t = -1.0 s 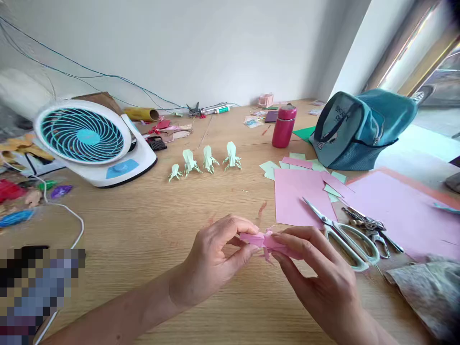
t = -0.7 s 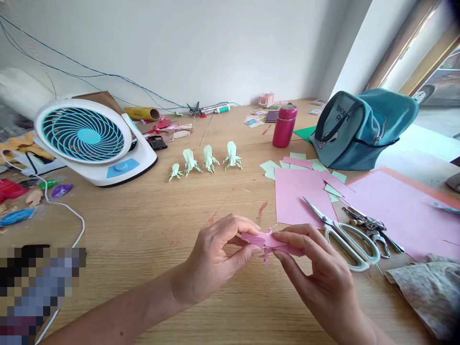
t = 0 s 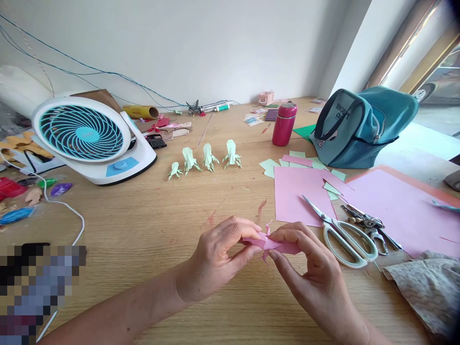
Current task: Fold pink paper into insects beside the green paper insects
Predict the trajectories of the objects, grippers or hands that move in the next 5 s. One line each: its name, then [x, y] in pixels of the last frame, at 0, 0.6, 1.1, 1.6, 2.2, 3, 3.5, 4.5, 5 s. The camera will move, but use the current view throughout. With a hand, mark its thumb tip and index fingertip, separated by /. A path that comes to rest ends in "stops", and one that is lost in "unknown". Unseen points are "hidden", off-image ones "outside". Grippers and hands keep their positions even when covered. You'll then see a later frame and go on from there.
right hand: [272, 250]/[269, 243] [276, 249]/[269, 244] [277, 250]/[272, 246] [282, 248]/[274, 247] [275, 238]/[274, 243] [270, 238]/[272, 241] [274, 235]/[268, 236] stops

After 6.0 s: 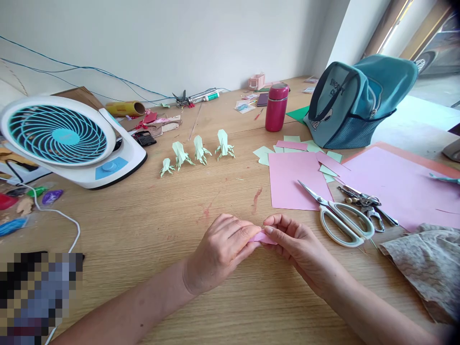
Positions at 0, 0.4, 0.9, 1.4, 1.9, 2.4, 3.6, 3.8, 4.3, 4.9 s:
pink paper insect: [260, 237] [259, 237] [259, 234] [256, 236] [255, 237] [255, 230] [259, 227] [255, 218] [245, 214] [245, 218]
left hand: [256, 240]/[263, 235] [256, 236]/[259, 237] [253, 234]/[254, 238] [255, 238]/[254, 238] [258, 242]/[266, 229] [249, 235]/[256, 228] [251, 232]/[259, 229] [247, 227]/[253, 221] [247, 222]/[241, 221] [242, 226]/[238, 227]
right hand: [265, 226]/[266, 229] [265, 227]/[266, 228] [259, 235]/[258, 233] [263, 240]/[256, 239] [263, 238]/[258, 239] [266, 232]/[258, 231] [264, 231]/[259, 225] [270, 223]/[267, 201] [272, 218]/[270, 201] [262, 217]/[250, 210]

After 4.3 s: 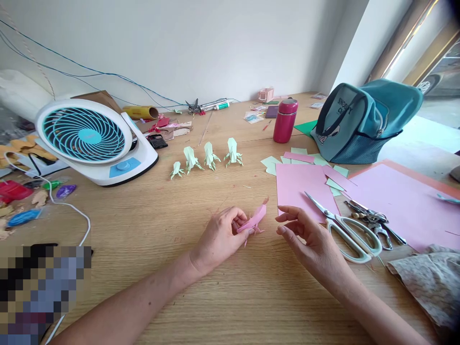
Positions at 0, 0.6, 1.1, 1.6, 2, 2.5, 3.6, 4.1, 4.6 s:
pink paper insect: [253, 221] [253, 225] [257, 228] [263, 230] [262, 231] stops
left hand: [254, 229]/[248, 227] [250, 232]/[246, 233] [252, 232]/[251, 232] [253, 234]/[257, 232] [252, 233]/[255, 232] [254, 234]/[258, 232] [253, 233]/[256, 233] [253, 234]/[254, 236] [252, 233]/[252, 236]
right hand: [280, 226]/[278, 210] [269, 225]/[258, 218] [263, 230]/[262, 230] [269, 235]/[267, 234] [266, 235]/[264, 234] [267, 234]/[262, 235] [265, 233]/[257, 232] stops

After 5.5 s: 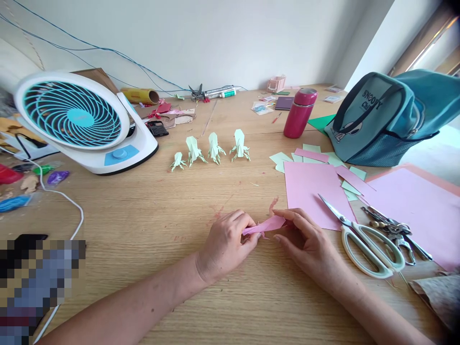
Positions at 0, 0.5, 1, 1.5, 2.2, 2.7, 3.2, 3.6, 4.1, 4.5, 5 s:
pink paper insect: [264, 226] [269, 232] [267, 233] [268, 235] [262, 225] [263, 226] [262, 226] [258, 219] [226, 170] [225, 165] [224, 159]
left hand: [255, 231]/[253, 235] [258, 233]/[259, 237] [257, 234]/[257, 239] [260, 237]/[257, 242] [257, 225]/[250, 230] [240, 222]/[252, 225] [248, 228]/[252, 231] [247, 226]/[249, 230] [226, 180]/[226, 182] unknown
right hand: [278, 233]/[272, 214] [284, 222]/[281, 214] [282, 233]/[273, 230] [279, 237]/[271, 235] [287, 225]/[286, 202] [292, 222]/[289, 209] [290, 223]/[287, 213] [292, 222]/[288, 213] [290, 224]/[286, 215] [289, 227]/[285, 219] [290, 228]/[285, 220]

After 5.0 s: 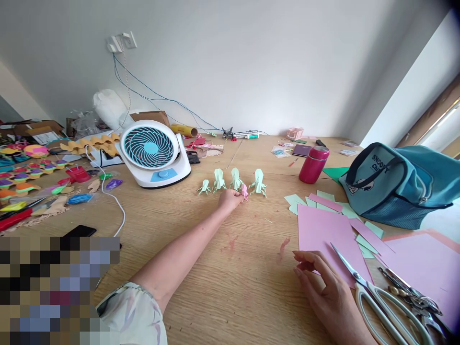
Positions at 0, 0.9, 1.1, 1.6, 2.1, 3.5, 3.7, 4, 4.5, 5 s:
left hand: [244, 196]/[242, 194] [239, 200]/[237, 197] [243, 200]/[239, 203] [246, 201]/[243, 205] [239, 202]/[237, 205] [235, 231]/[244, 232] [239, 250]/[251, 252] [238, 248]/[249, 250] [236, 250]/[249, 254] [235, 236]/[243, 239]
right hand: [301, 270]/[296, 260] [300, 269]/[295, 260] [300, 268]/[295, 259] [300, 268]/[294, 256] [299, 267]/[295, 254] [302, 265]/[298, 256] [299, 267]/[297, 258] [298, 266]/[298, 261] [293, 269]/[293, 265] [310, 263]/[310, 260]

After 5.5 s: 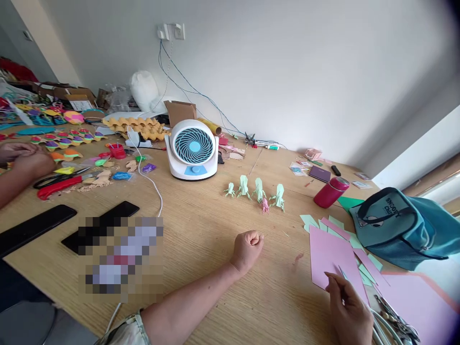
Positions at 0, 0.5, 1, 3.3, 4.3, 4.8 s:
left hand: [261, 237]/[250, 245] [262, 239]/[251, 247] [262, 238]/[250, 245] [264, 209]/[263, 207] [263, 208]/[262, 211] [261, 211]/[261, 213]
right hand: [329, 281]/[328, 276] [330, 284]/[330, 279] [326, 284]/[324, 280] [312, 274]/[307, 274] [270, 208]/[269, 212] [271, 211]/[268, 216]

